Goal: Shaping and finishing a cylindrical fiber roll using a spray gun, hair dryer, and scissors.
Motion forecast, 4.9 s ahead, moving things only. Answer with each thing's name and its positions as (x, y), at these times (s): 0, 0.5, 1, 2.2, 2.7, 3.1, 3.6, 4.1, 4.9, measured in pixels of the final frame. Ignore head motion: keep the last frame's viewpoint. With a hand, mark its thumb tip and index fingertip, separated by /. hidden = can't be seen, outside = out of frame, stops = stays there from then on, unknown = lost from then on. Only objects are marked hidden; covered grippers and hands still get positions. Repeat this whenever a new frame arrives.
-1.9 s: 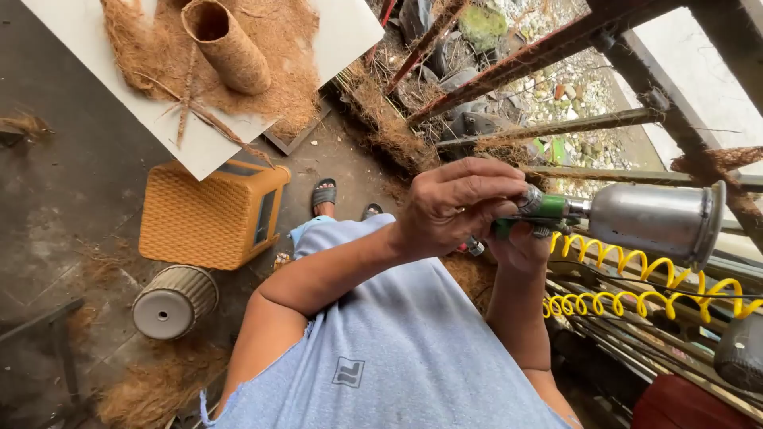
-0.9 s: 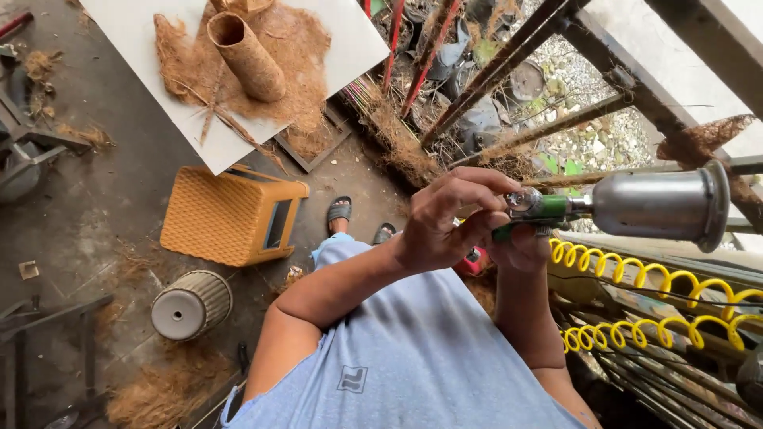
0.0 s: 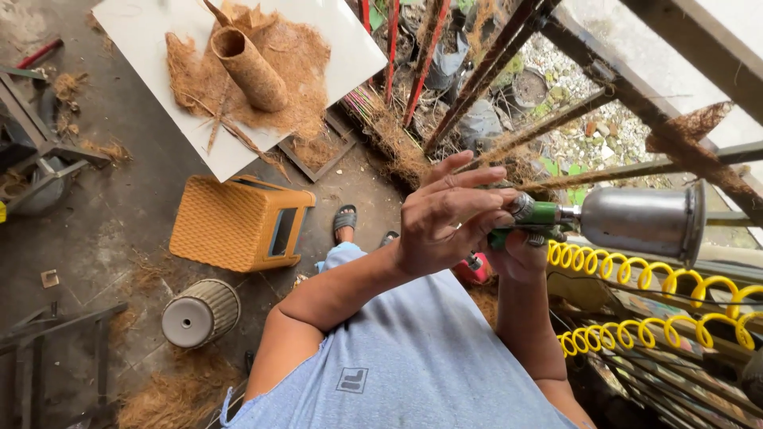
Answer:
green spray gun with metal cup: (581, 217) (559, 221) (590, 203) (570, 213) (531, 189) (452, 165) (357, 103) (317, 33) (438, 126)
cylindrical brown fiber roll: (249, 69) (249, 69) (249, 69) (249, 69) (249, 69) (245, 63) (236, 49) (239, 16) (242, 59)
yellow coiled air hose: (620, 268) (601, 273) (621, 259) (609, 272) (571, 264) (516, 230) (434, 182) (420, 158) (472, 181)
left hand: (512, 215)/(506, 201) (491, 199)/(483, 179) (490, 213)/(486, 177) (461, 244)/(463, 216) (359, 148)/(333, 115) (276, 86)/(213, 64) (255, 62)/(222, 37) (251, 43)/outside (267, 82)/(226, 57)
right hand: (520, 231)/(495, 193) (500, 226)/(485, 210) (525, 224)/(487, 205) (508, 221)/(499, 195) (487, 197)/(477, 179) (418, 173)/(421, 157) (331, 119)/(330, 118) (296, 71)/(306, 71) (398, 140)/(381, 133)

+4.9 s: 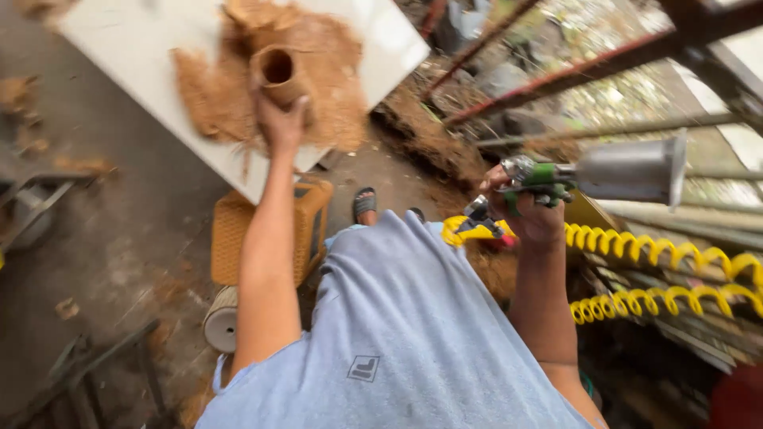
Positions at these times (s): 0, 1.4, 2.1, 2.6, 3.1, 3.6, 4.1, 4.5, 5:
green spray gun with metal cup: (575, 179) (559, 219) (638, 242) (643, 232) (654, 211) (658, 253) (671, 272) (634, 229) (602, 194)
cylindrical brown fiber roll: (281, 80) (293, 91) stops
yellow coiled air hose: (632, 247) (728, 258) (622, 230) (630, 245) (661, 235) (659, 237) (655, 224) (521, 224) (620, 231)
left hand: (304, 96)/(256, 74) (525, 199)/(526, 190) (580, 236)/(577, 223) (587, 229)/(595, 227) (489, 208)/(488, 184) (565, 209)/(576, 198) (590, 227)/(597, 201) (397, 191)/(390, 179) unknown
right hand: (525, 193)/(494, 179) (512, 213)/(513, 222) (581, 252)/(540, 241) (579, 235)/(564, 214) (622, 200)/(596, 203) (605, 250)/(577, 224) (616, 272)/(580, 241) (586, 234)/(568, 209) (559, 203)/(536, 179)

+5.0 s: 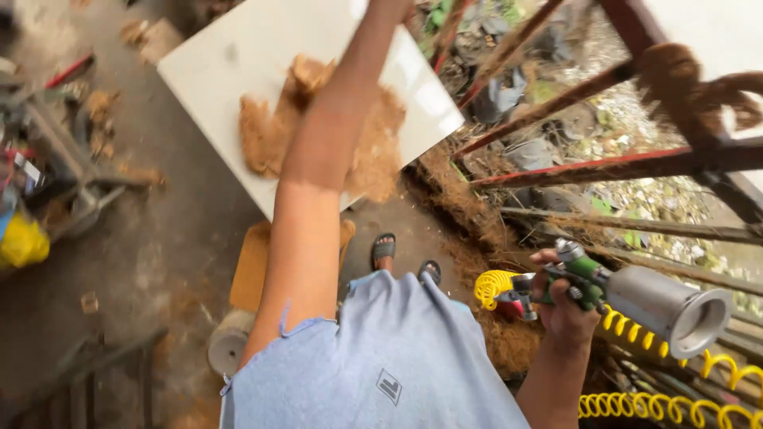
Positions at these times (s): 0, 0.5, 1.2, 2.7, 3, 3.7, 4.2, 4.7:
green spray gun with metal cup: (610, 286) (671, 305) (613, 282) (608, 301) (659, 314) (655, 331) (706, 360) (706, 371)
red and white patterned rag: hidden hidden (590, 240) (563, 253) (563, 260) (615, 277) (622, 303) (638, 289)
yellow coiled air hose: (626, 327) (529, 252) (658, 340) (717, 364) (685, 352) (686, 406) (697, 404) (691, 345)
right hand: (566, 287)/(547, 258) (611, 304)/(571, 268) (561, 284)/(546, 283) (574, 300)/(551, 285) (605, 319)/(567, 296) (592, 329)/(579, 313) (640, 360)/(596, 335) (643, 366)/(597, 347)

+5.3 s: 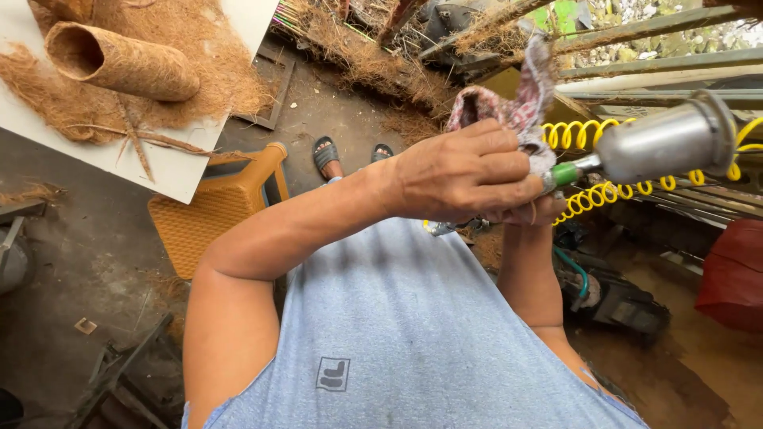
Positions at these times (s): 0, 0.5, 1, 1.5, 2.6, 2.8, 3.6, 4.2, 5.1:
green spray gun with metal cup: (598, 162) (613, 157) (596, 111) (586, 137) (632, 174) (630, 166) (629, 183) (622, 168) (626, 169)
red and white patterned rag: (510, 107) (409, 116) (423, 124) (493, 86) (523, 126) (519, 121) (532, 108) (525, 118) (493, 174)
yellow coiled air hose: (584, 133) (558, 124) (601, 138) (716, 131) (606, 133) (602, 129) (615, 128) (601, 126) (580, 129)
left hand: (535, 214)/(545, 186) (458, 182)/(453, 169) (477, 173)/(472, 166) (486, 98)/(491, 78) (504, 165)/(517, 162) (528, 172)/(541, 159) (541, 217)/(562, 188) (525, 180)/(536, 162) (485, 162)/(486, 150)
right hand: (548, 195)/(501, 195) (569, 200)/(516, 202) (556, 120)/(529, 112) (524, 149)/(510, 128) (572, 204)/(520, 202) (568, 197)/(518, 195) (567, 203)/(528, 201) (576, 194)/(527, 192) (567, 201)/(518, 185)

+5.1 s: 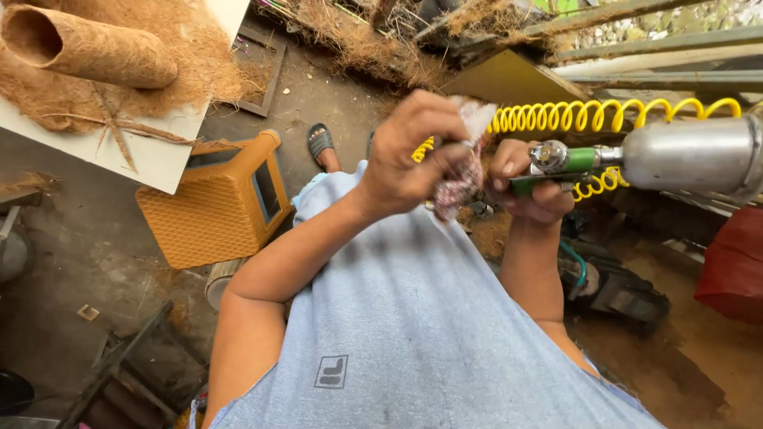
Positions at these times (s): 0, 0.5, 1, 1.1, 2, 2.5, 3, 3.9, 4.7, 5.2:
green spray gun with metal cup: (620, 158) (569, 85) (530, 74) (510, 81) (472, 107) (472, 113) (488, 107) (347, 124) (304, 74) (350, 72)
cylindrical brown fiber roll: (91, 48) (91, 48) (91, 48) (91, 48) (91, 48) (91, 48) (91, 48) (90, 66) (111, 32) (119, 26)
red and white patterned rag: (460, 164) (395, 135) (231, 17) outside outside stops
yellow coiled air hose: (572, 116) (610, 121) (559, 146) (544, 143) (601, 102) (594, 112) (579, 121) (443, 162) (449, 162) (479, 157)
left hand: (467, 151)/(468, 137) (384, 107)/(383, 101) outside outside (410, 147)/(409, 100) (438, 160)/(434, 136) (418, 163)/(406, 103) (79, 63)/(65, 70) (71, 55)/(42, 55) (70, 54)/(39, 51)
right hand: (557, 192)/(507, 175) (528, 90)/(511, 109) (486, 84)/(485, 76) (465, 92)/(468, 76) (439, 104)/(455, 85) (481, 127)/(494, 111) (466, 125)/(472, 109) (319, 147)/(314, 130) (288, 114)/(295, 109) (337, 114)/(352, 116)

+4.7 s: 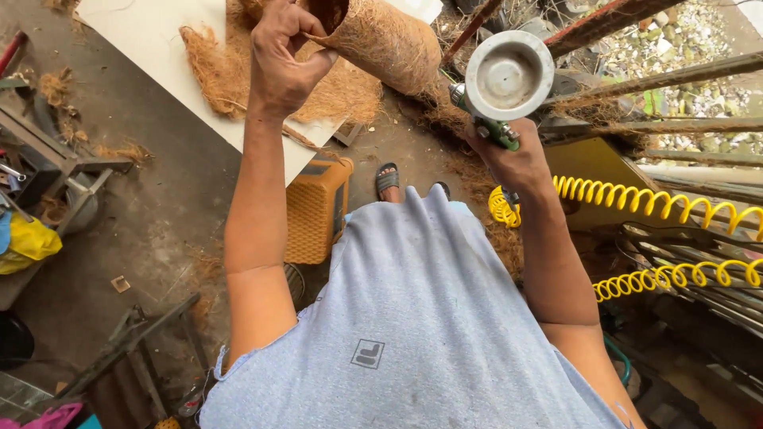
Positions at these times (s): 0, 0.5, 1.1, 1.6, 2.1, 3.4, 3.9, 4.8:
green spray gun with metal cup: (494, 101) (515, 111) (534, 89) (568, 73) (578, 69) (513, 120) (548, 63) (543, 90)
cylindrical brown fiber roll: (372, 38) (373, 36) (399, 23) (404, 35) (449, 77) (416, 23) (439, 45) (442, 105)
yellow coiled air hose: (614, 197) (623, 202) (629, 205) (639, 210) (621, 205) (612, 222) (630, 194) (608, 208)
left hand: (330, 48)/(317, 43) (324, 48)/(310, 40) (350, 61)/(334, 58) (351, 76)/(335, 73) (384, 117)/(368, 110) (409, 81)/(397, 56) (414, 116)/(400, 73) (400, 127)/(391, 86)
right hand: (466, 131)/(470, 128) (489, 142)/(501, 147) (494, 123)/(503, 134) (523, 98)/(518, 116) (535, 88)/(521, 88) (478, 153)/(484, 159) (507, 100)/(503, 107) (488, 119)/(500, 104)

